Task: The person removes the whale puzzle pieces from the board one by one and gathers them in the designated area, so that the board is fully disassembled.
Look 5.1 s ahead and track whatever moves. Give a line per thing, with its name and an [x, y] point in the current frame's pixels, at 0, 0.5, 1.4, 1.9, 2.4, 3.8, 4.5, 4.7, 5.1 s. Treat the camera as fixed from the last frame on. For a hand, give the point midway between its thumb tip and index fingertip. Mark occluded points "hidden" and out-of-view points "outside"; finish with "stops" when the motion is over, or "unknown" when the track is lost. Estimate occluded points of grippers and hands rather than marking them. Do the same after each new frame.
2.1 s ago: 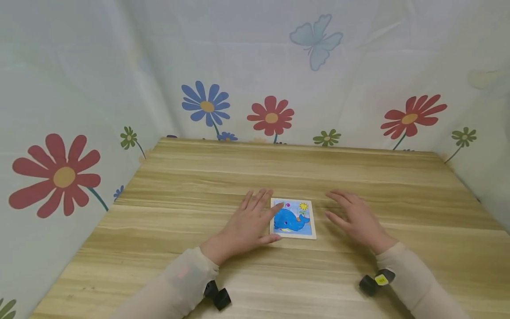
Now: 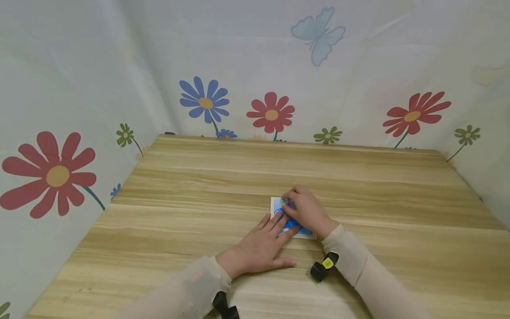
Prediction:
light blue corner puzzle piece: [279, 204] [279, 204] [280, 203] [285, 198] [302, 194] [320, 210] [319, 212] [319, 212] hidden
right hand: [277, 201] [278, 202] [278, 196] [283, 191] [300, 188] [316, 199] [299, 192] [291, 195] [283, 200]

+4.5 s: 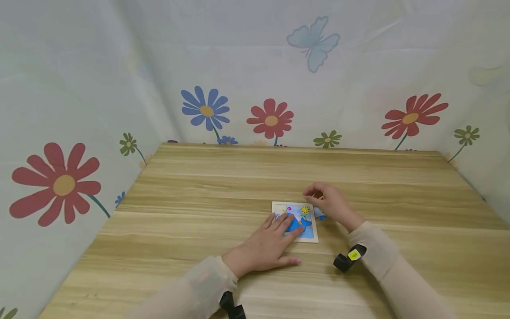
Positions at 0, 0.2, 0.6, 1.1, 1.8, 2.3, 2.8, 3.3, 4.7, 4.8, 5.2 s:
puzzle piece with purple dot: [292, 209] [292, 209] [291, 210] [292, 208] [292, 209] [291, 209] [291, 207] [292, 208] [316, 199] [321, 201] [331, 205]
right hand: [299, 195] [292, 199] [284, 204] [280, 207] [281, 207] [282, 206] [282, 203] [283, 203] [308, 190] [311, 191] [320, 195]

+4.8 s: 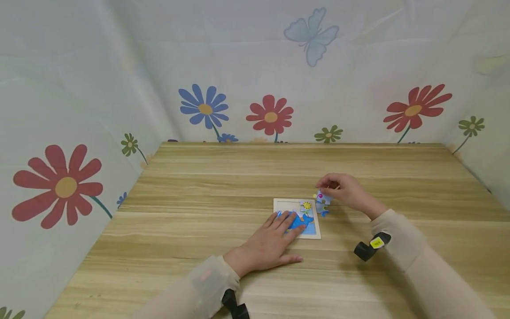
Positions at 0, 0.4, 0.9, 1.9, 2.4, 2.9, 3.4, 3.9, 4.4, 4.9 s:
puzzle piece with purple dot: [322, 198] [332, 201] [338, 209] stops
puzzle piece with yellow sun: [307, 206] [307, 206] [307, 206] [307, 206] [307, 206] [306, 208] [306, 206] [307, 207] [314, 201] [327, 197]
right hand: [312, 188] [321, 192] [326, 199] [317, 193] [302, 199] [300, 204] [300, 203] [301, 201] [308, 194] [319, 190]

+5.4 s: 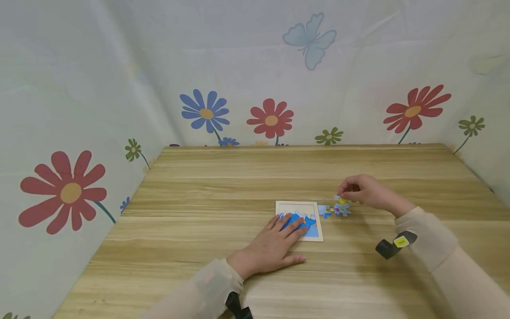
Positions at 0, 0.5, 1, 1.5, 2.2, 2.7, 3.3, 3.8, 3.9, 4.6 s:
puzzle piece with yellow sun: [341, 201] [352, 207] [357, 212] stops
right hand: [333, 196] [342, 201] [348, 205] [346, 204] [343, 201] [327, 203] [309, 213] stops

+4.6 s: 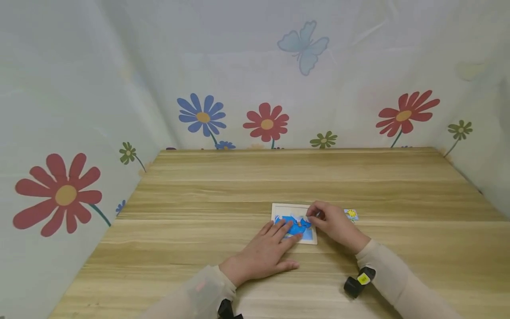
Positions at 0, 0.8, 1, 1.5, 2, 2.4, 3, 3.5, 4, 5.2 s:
whale tail puzzle piece: [304, 222] [317, 217] [325, 217] [343, 220] [352, 227] [359, 230] stops
right hand: [301, 216] [315, 209] [321, 208] [336, 211] [346, 217] [352, 220] [353, 222] [353, 223] [345, 218] [308, 211]

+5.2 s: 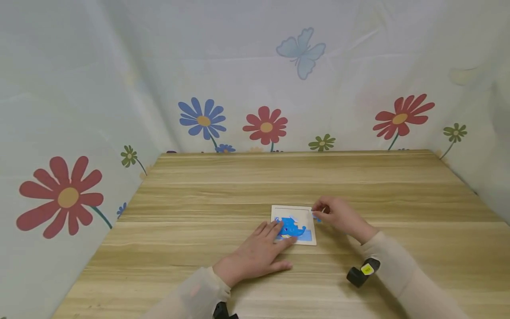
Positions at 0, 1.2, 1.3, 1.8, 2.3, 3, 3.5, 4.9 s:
blue whale body puzzle piece: [292, 224] [292, 223] [291, 224] [291, 222] [290, 221] [304, 212] [322, 214] [342, 231]
right hand: [307, 212] [288, 216] [288, 216] [288, 215] [286, 212] [299, 202] [315, 203] [333, 220]

